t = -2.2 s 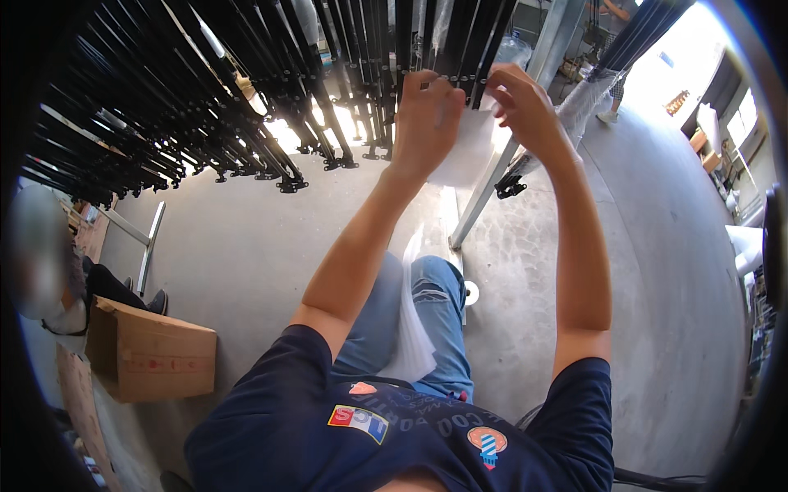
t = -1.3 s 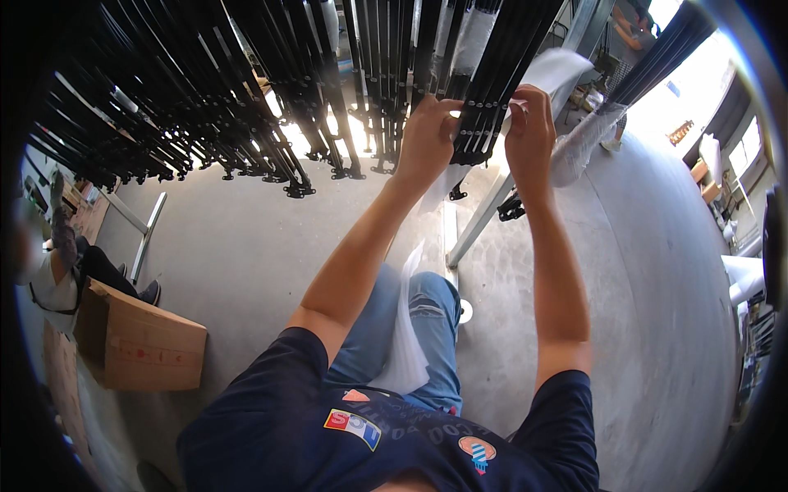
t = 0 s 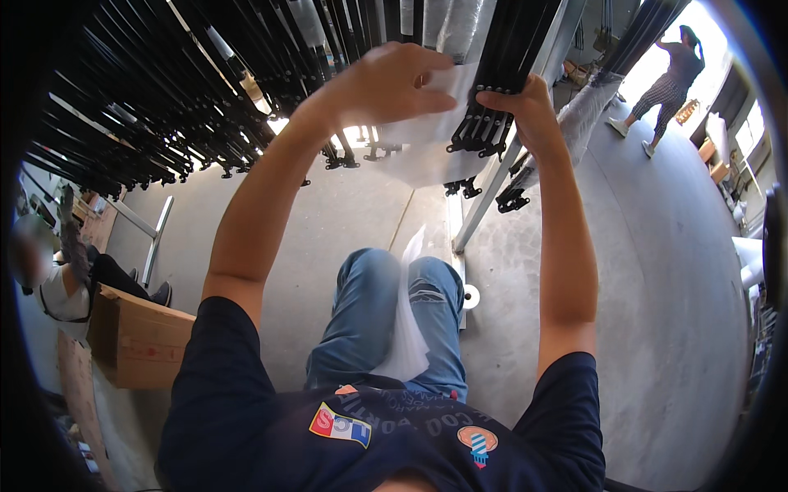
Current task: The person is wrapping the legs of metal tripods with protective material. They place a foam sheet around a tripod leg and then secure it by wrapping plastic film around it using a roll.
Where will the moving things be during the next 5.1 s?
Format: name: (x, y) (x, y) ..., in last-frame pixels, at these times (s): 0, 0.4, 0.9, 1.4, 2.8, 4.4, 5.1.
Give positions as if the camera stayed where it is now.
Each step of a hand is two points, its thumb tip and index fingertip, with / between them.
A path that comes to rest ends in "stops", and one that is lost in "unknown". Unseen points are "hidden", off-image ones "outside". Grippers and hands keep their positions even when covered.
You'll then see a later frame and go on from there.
white foam sheet: (428, 129) (479, 156) (479, 141) (460, 140) (455, 132) (432, 110) (437, 102)
bundle of black metal tripod legs: (507, 59) (500, 33) (486, 56) (472, 67) (468, 76) (446, 57) (456, 61)
left hand: (449, 105)/(437, 85) (523, 100)/(505, 94) (504, 114)/(523, 96) (471, 103)/(463, 79) (466, 126)/(478, 93) (443, 135)/(439, 98) (449, 133)/(461, 101)
right hand: (480, 97)/(479, 83) (493, 97)/(485, 78) (521, 97)/(501, 80) (484, 83)/(478, 74) (488, 143)/(487, 143) (459, 124)/(479, 127) (416, 157)/(458, 132)

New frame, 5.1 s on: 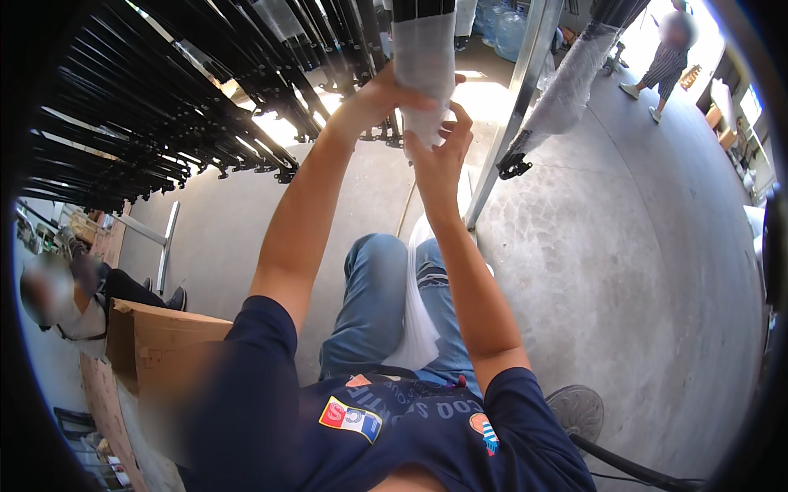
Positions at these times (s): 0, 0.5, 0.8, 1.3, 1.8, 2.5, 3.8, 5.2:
white foam sheet: (425, 76) (430, 88) (428, 77) (431, 66) (441, 60) (441, 123) (439, 65) (444, 45)
bundle of black metal tripod legs: (424, 25) (421, 25) (421, 23) (434, 16) (443, 14) hidden outside outside
roll of clear plastic film: (483, 275) (483, 275) (483, 275) (483, 275) (483, 275) (483, 275) (508, 170) (465, 113)
left hand: (439, 107)/(451, 72) (440, 100)/(447, 79) (436, 96)/(440, 77) (439, 97)/(444, 66) (441, 85)/(444, 80) (434, 86)/(433, 79) (430, 92)/(443, 88) (432, 81)/(429, 82)
right hand: (409, 136)/(451, 105) (477, 115)/(476, 111) (463, 94)/(461, 90) (423, 80)/(437, 52) (449, 91)/(457, 76) (452, 108)/(460, 87) (518, 205)/(526, 116) (483, 112)/(529, 68)

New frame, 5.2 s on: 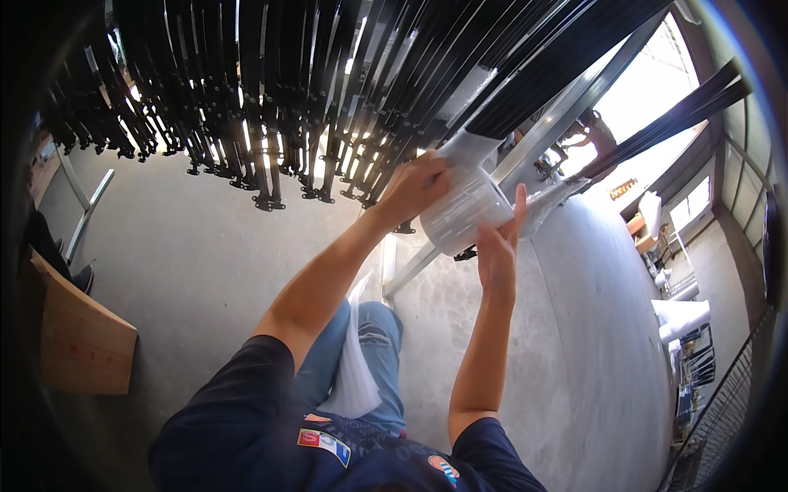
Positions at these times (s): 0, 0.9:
bundle of black metal tripod legs: (542, 76) (560, 76)
roll of clear plastic film: (465, 212) (503, 162)
right hand: (484, 217)/(516, 189) (485, 155)/(533, 140)

